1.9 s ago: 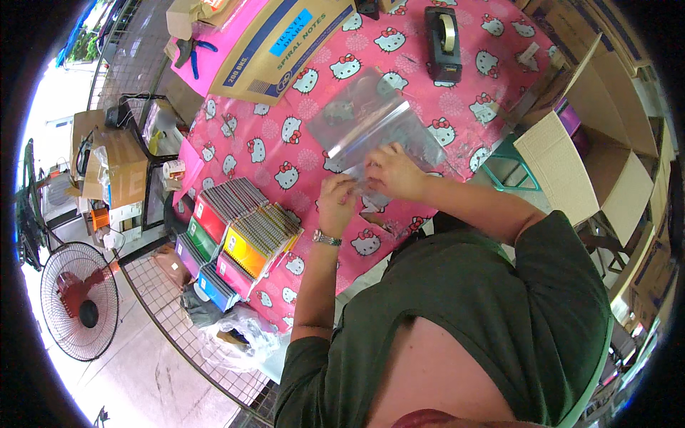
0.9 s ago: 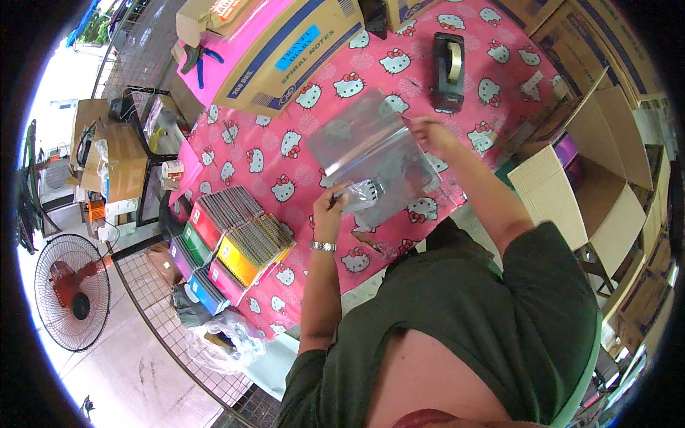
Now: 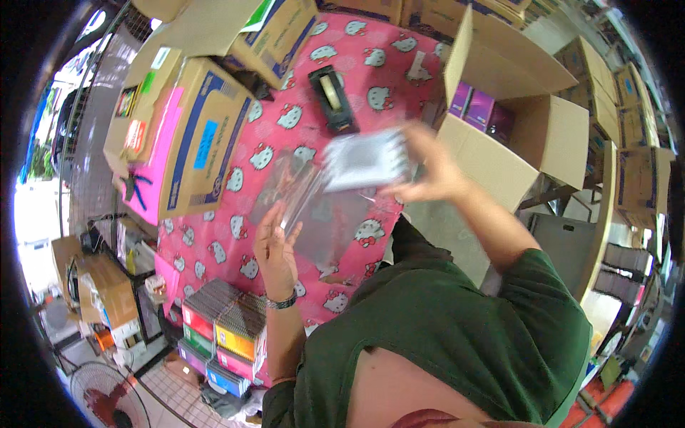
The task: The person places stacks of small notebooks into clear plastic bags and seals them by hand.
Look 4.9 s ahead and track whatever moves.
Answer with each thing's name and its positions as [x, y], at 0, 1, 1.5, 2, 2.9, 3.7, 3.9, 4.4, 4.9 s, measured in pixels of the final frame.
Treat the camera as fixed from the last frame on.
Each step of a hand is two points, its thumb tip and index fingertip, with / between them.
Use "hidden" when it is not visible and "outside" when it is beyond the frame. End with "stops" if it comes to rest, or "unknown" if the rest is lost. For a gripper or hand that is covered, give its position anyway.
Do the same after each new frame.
plastic-wrapped notebook pack: [366, 160] [500, 132] hidden hidden hidden hidden hidden hidden hidden
stack of small spiral notebooks: hidden hidden hidden hidden [224, 369] [292, 381] [299, 378] [290, 384] [304, 369]
left hand: [277, 226]/[276, 208] [229, 280]/[227, 275] [195, 366]/[197, 368] [198, 351]/[197, 354] [228, 385]/[222, 372] [290, 390]/[285, 379] [298, 386]/[293, 377] [288, 408]/[279, 386] [288, 383]/[289, 354]
right hand: [389, 192]/[392, 129] [504, 107]/[505, 103] [215, 308]/[205, 305] [183, 318]/[181, 310] [195, 367]/[178, 350] [232, 349]/[220, 334] [231, 359]/[218, 348] [256, 392]/[239, 386] [269, 378]/[266, 384]

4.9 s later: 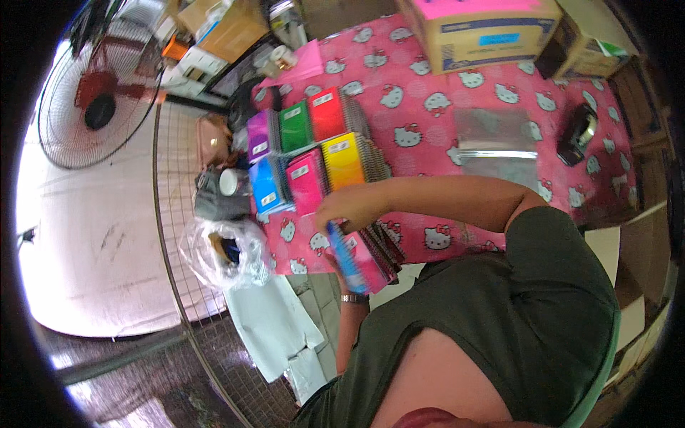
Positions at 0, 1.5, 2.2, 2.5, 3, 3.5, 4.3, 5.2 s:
stack of small spiral notebooks: [364, 258] [479, 184] [494, 159] stops
left hand: [326, 254]/[351, 231] [477, 197]/[469, 171] [476, 218]/[479, 210] [472, 213]/[475, 211] [475, 210]/[476, 206] [478, 203]/[476, 198] [502, 200]/[501, 175] [489, 164]/[492, 150]
right hand: [339, 233]/[323, 234] [496, 194]/[501, 157] [509, 148]/[509, 171] [509, 145]/[510, 169] [504, 211]/[505, 206] [506, 211]/[506, 207] [505, 127]/[503, 120] [504, 160]/[503, 154]

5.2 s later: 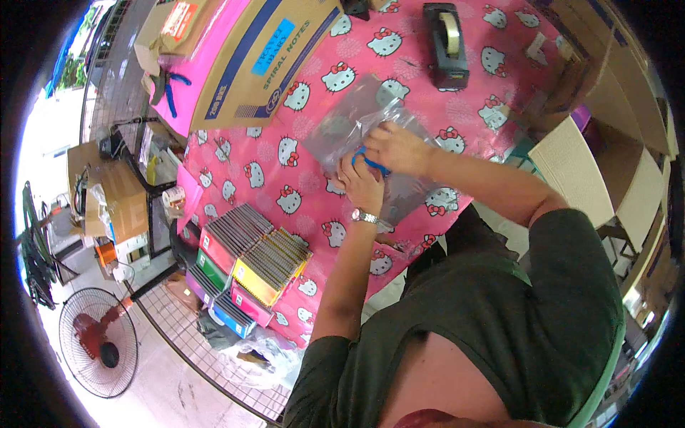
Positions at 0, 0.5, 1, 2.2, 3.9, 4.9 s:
stack of small spiral notebooks: [371, 158] [374, 155] [378, 149] [375, 151] [367, 177] [370, 178]
clear plastic wrapping sheet: [362, 134] [360, 131] [365, 129] [373, 151] [368, 175] [369, 177]
left hand: [372, 167]/[363, 153] [346, 174]/[340, 159] [370, 168]/[359, 152] [385, 172]/[366, 157] [344, 189]/[340, 171] [358, 188]/[353, 181]
right hand: [379, 156]/[374, 151] [378, 168]/[369, 161] [379, 137]/[372, 128] [455, 64]/[455, 69] [380, 155]/[378, 158] [379, 180]/[377, 171]

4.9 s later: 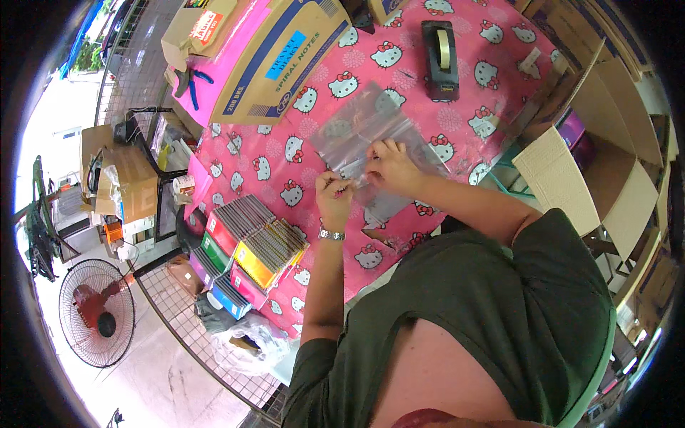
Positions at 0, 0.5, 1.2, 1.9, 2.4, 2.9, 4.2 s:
stack of small spiral notebooks: [364, 177] [362, 168] [372, 163] [372, 183] stops
clear plastic wrapping sheet: [364, 177] [362, 168] [372, 163] [373, 182] [374, 171] [376, 176] [376, 180]
left hand: [353, 185]/[350, 178] [356, 175]/[348, 165] [356, 169]/[352, 157] [372, 204]/[354, 181] [340, 189]/[340, 176] [370, 183]/[366, 174] [371, 186]/[362, 172]
right hand: [372, 179]/[371, 170] [449, 78]/[449, 85] [362, 159]/[371, 143] [405, 187]/[382, 157] [402, 165]/[387, 144] [387, 178]/[379, 170] [451, 88]/[449, 91]

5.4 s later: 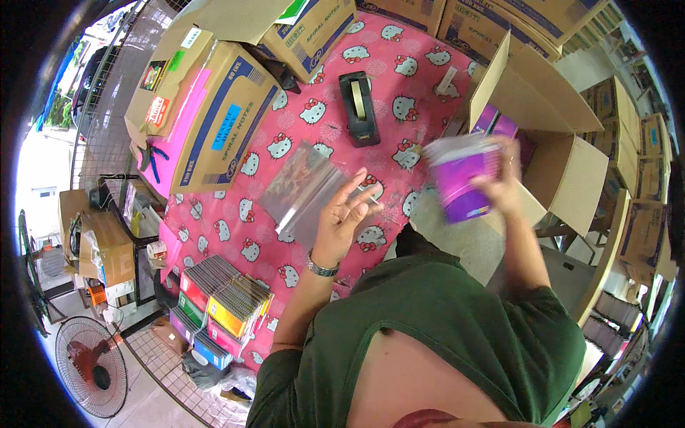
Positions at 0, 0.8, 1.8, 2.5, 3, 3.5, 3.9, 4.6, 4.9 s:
stack of small spiral notebooks: hidden hidden [189, 329] [210, 334] [259, 355] [261, 368] [273, 369] [297, 351] [304, 338]
yellow spiral notebook: hidden [224, 319] [224, 319] [224, 319] [224, 311] [212, 341] [212, 341] [247, 344] [199, 329]
red spiral notebook: hidden [216, 287] [216, 287] [216, 287] [216, 287] [216, 287] [203, 285] [334, 280] [341, 278]
left hand: [359, 200]/[366, 181] [189, 334]/[189, 332] [196, 340]/[186, 333] [220, 365]/[217, 341] [259, 363]/[251, 360] [260, 380]/[252, 370] [271, 383]/[264, 372] [287, 360]/[285, 343] [296, 350]/[293, 334]
right hand: [467, 183]/[485, 147] [466, 85]/[472, 75] [189, 275]/[189, 262] [183, 326]/[177, 315] [223, 299]/[219, 283] [203, 325]/[204, 327] [204, 329]/[203, 324] [249, 353]/[249, 350] [191, 321]/[196, 317]

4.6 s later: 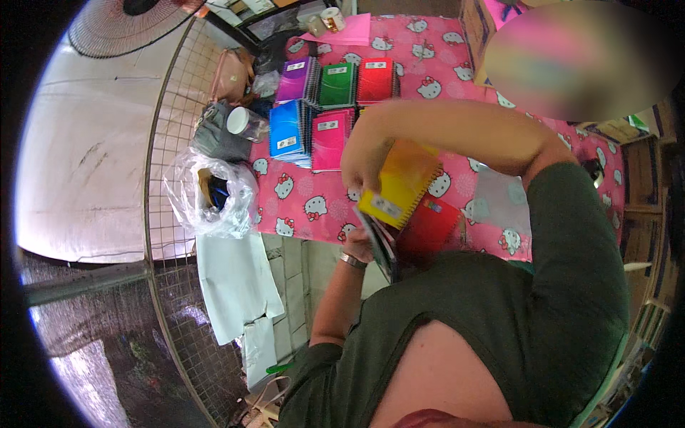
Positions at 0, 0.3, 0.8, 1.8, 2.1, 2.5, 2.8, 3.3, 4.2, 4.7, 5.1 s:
stack of small spiral notebooks: [385, 241] [405, 238] [347, 228] [338, 229] [355, 237] [478, 197] [505, 207] [506, 194] [501, 196] [498, 204] [495, 205]
yellow spiral notebook: [400, 184] [354, 106] [331, 151] [332, 233] [356, 242] hidden hidden hidden hidden hidden hidden
blue spiral notebook: [286, 129] [286, 129] [286, 129] [284, 128] [339, 204] [474, 204] [505, 210] hidden hidden hidden hidden
red spiral notebook: [430, 225] [434, 229] [349, 194] [347, 192] [396, 183] [464, 172] [480, 178] hidden hidden [471, 166] [472, 168]
left hand: [362, 236]/[382, 221] [382, 237]/[395, 223] [338, 234]/[340, 222] [324, 232]/[329, 220] [330, 235]/[347, 219] [465, 202]/[464, 189] [494, 203]/[495, 194] [496, 214]/[490, 180] [495, 215]/[494, 170] [492, 216]/[495, 185] [490, 217]/[494, 188]
right hand: [381, 191]/[370, 187] [350, 90]/[351, 95] [332, 132]/[350, 118] [289, 131]/[308, 114] [351, 197]/[353, 172] [502, 193]/[507, 162] [521, 197]/[529, 176] [506, 216]/[531, 177] [516, 196]/[511, 184] [515, 182]/[515, 157] [523, 160]/[517, 148]

